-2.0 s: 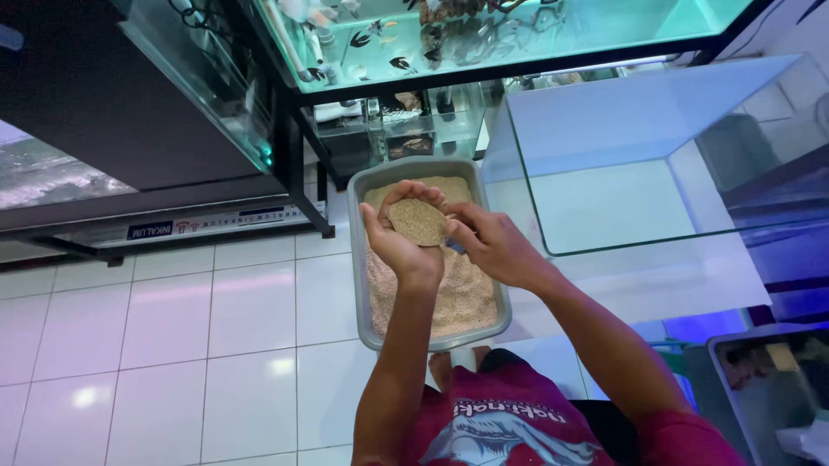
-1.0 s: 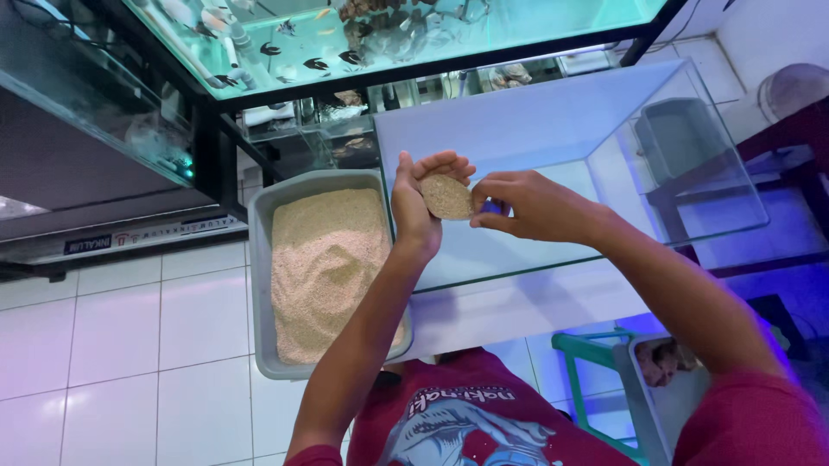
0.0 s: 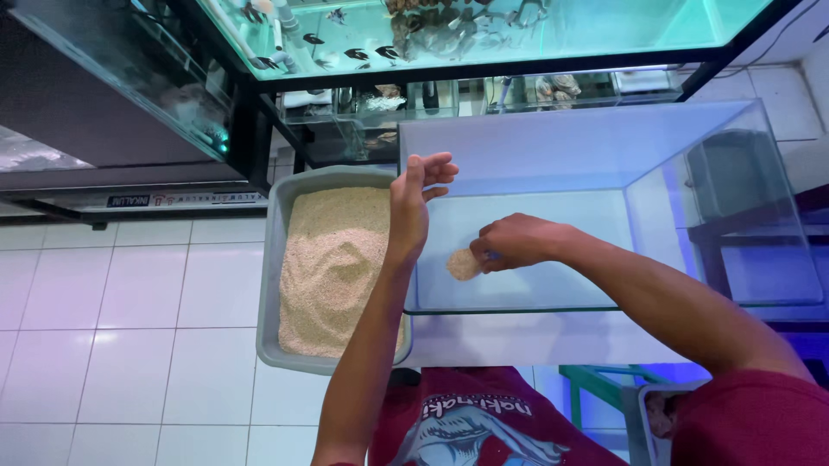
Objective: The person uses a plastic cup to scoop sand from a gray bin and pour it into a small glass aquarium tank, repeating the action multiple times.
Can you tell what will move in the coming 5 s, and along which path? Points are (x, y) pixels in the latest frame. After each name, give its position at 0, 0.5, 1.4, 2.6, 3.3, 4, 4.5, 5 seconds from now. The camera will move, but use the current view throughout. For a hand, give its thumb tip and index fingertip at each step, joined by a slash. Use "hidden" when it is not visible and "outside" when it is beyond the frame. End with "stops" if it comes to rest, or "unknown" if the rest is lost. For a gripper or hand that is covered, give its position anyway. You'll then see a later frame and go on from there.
clear plastic scoop with blue handle: (466, 264) (465, 216) (458, 208) (492, 208) (525, 192) (473, 215) (312, 265) (373, 232)
left hand: (410, 155)/(449, 156) (411, 158)/(450, 159) (426, 159)/(453, 161) (432, 166)/(454, 164) (436, 169)/(457, 167) (417, 176)/(435, 159) (249, 245)/(290, 226) (287, 315)/(289, 302)
right hand: (487, 270)/(491, 261) (484, 233)/(489, 225) (472, 222)/(473, 213) (515, 232)/(520, 225) (525, 205)/(523, 177) (500, 224)/(499, 201) (338, 288)/(328, 259) (381, 251)/(383, 229)

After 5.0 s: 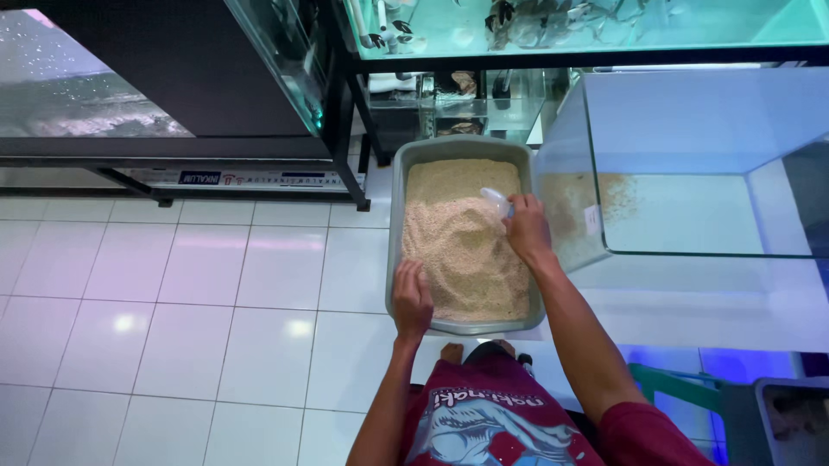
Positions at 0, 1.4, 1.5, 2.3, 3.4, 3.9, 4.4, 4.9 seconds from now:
clear plastic scoop with blue handle: (497, 202) (474, 211) (475, 202) (679, 124) (641, 204) (654, 187) (644, 185) (641, 168)
left hand: (422, 274)/(422, 263) (411, 194)/(448, 177) (417, 184)/(461, 162) (615, 90)/(666, 85) (675, 115)/(661, 128) (673, 131)/(667, 140) (671, 137)/(664, 142) (671, 139)/(662, 146)
right hand: (503, 221)/(508, 200) (509, 217)/(492, 208) (513, 207)/(497, 197) (699, 157)/(693, 125) (663, 212)/(670, 207) (677, 198)/(682, 196) (661, 198)/(673, 191) (647, 179)/(666, 174)

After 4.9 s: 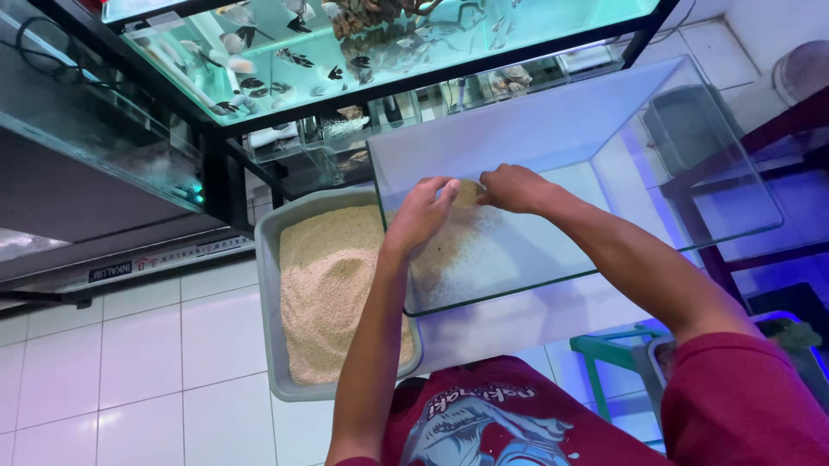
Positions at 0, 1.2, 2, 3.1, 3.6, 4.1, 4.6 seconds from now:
clear plastic scoop with blue handle: (468, 194) (499, 211) (460, 217) (384, 227) (312, 268) (327, 284) (344, 299)
left hand: (455, 181)/(461, 182) (458, 185)/(461, 184) (452, 182)/(450, 164) (326, 236)/(355, 203) (255, 328)/(262, 305) (297, 345)/(288, 323) (284, 345)/(283, 319)
right hand: (473, 205)/(493, 193) (513, 216)/(526, 204) (469, 229)/(451, 204) (393, 245)/(397, 215) (326, 282)/(319, 259) (337, 292)/(334, 277) (343, 295)/(348, 296)

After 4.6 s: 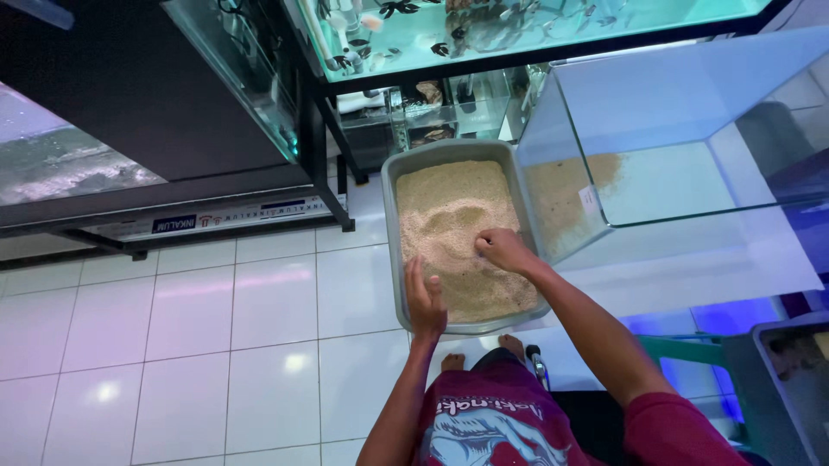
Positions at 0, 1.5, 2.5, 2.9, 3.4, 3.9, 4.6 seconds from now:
clear plastic scoop with blue handle: (471, 247) (655, 96) (577, 162) (590, 141) (606, 133) (626, 128) (660, 131)
left hand: (432, 276)/(422, 255) (581, 60)/(614, 54) (587, 70)/(593, 79) (591, 71)/(595, 81) (611, 75)/(610, 84) (625, 75)/(623, 85) (627, 81)/(623, 91)
right hand: (473, 242)/(472, 246) (686, 75)/(692, 100) (588, 150)/(613, 163) (599, 134)/(623, 153) (612, 127)/(638, 146) (635, 123)/(657, 144) (668, 130)/(688, 146)

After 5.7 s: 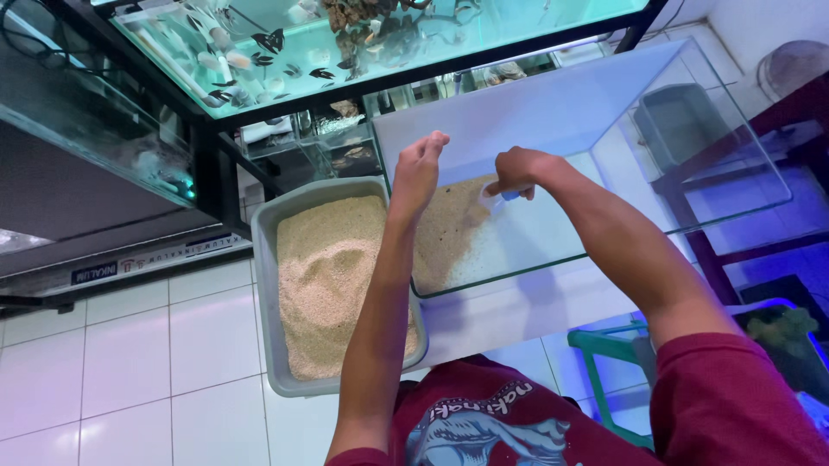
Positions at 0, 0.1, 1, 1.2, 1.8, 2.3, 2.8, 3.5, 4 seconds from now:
clear plastic scoop with blue handle: (496, 197) (500, 180) (455, 184) (425, 225) (340, 250) (330, 269) (354, 284) (290, 268) (434, 179)
left hand: (439, 131)/(449, 135) (439, 130)/(449, 135) (429, 136)/(450, 129) (379, 183)/(415, 172) (273, 306)/(286, 290) (307, 345)/(302, 321) (289, 342)/(293, 317) (246, 241)/(274, 216) (390, 130)/(428, 122)
right hand: (491, 194)/(516, 196) (494, 178)/(511, 168) (468, 172)/(478, 180) (441, 210)/(451, 220) (349, 265)/(354, 245) (346, 267)/(351, 261) (356, 284)/(364, 292) (303, 243)/(337, 267) (454, 154)/(453, 176)

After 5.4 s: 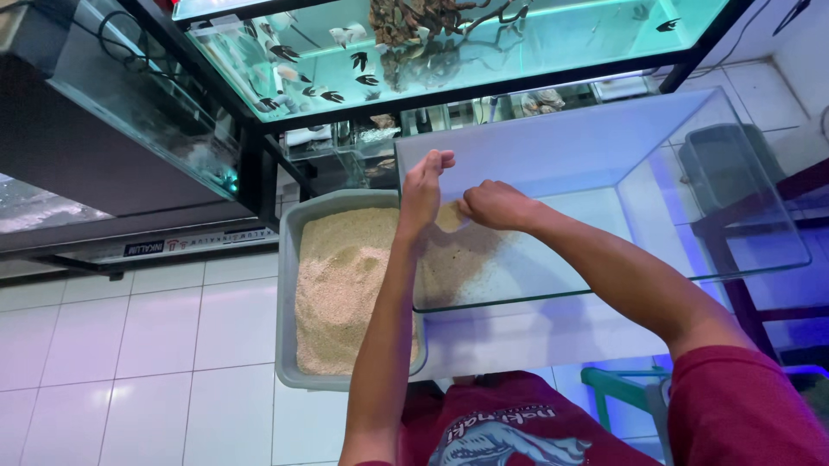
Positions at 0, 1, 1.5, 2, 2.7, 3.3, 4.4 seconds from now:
clear plastic scoop with blue handle: (452, 216) (454, 236) (481, 209) (502, 204) (494, 196) (422, 247) (345, 258)
left hand: (435, 150)/(453, 151) (447, 153)/(460, 154) (455, 159)/(467, 162) (462, 166)/(470, 165) (468, 168)/(464, 157) (397, 197)/(436, 195) (310, 333)/(316, 317)
right hand: (456, 205)/(476, 214) (459, 233)/(476, 229) (483, 200)/(507, 203) (494, 200)/(519, 194) (491, 200)/(492, 186) (431, 226)/(437, 231) (360, 268)/(353, 257)

